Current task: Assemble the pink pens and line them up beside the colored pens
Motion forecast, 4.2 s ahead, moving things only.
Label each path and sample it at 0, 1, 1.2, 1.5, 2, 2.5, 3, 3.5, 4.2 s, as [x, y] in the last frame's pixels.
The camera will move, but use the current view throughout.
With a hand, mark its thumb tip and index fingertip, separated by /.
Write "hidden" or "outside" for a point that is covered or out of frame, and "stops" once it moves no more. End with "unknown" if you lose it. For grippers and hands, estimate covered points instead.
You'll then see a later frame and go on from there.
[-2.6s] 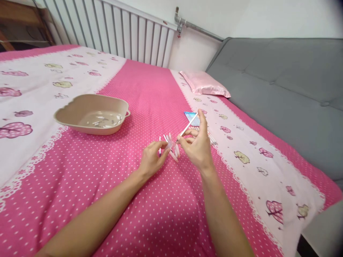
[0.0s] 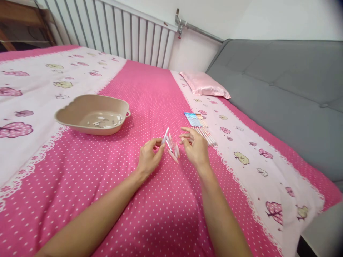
white pen refill: [165, 136] [162, 136] [162, 136] [162, 136] [163, 137] [164, 136] [170, 141] [173, 143] [173, 143]
translucent pink pen tip section: [162, 143] [161, 142] [161, 142] [161, 141] [161, 141] [162, 141] [167, 146] [169, 148] [169, 148]
translucent pink pen barrel: hidden [171, 143] [173, 143] [177, 143] [178, 142] [184, 138] [193, 126] [189, 127] [184, 128]
left hand: [165, 145]/[165, 143] [163, 143]/[162, 142] [162, 143]/[162, 142] [162, 143]/[163, 143] [163, 143]/[163, 143] [163, 144]/[164, 143] [168, 148]/[168, 147] [170, 150]/[171, 149] [170, 150]/[171, 149]
right hand: [183, 139]/[180, 128] [176, 146]/[172, 145] [178, 146]/[175, 142] [181, 148]/[178, 143] [177, 146]/[176, 142] [182, 141]/[182, 139] [190, 128]/[190, 126] [186, 128]/[186, 127] [179, 131]/[179, 128]

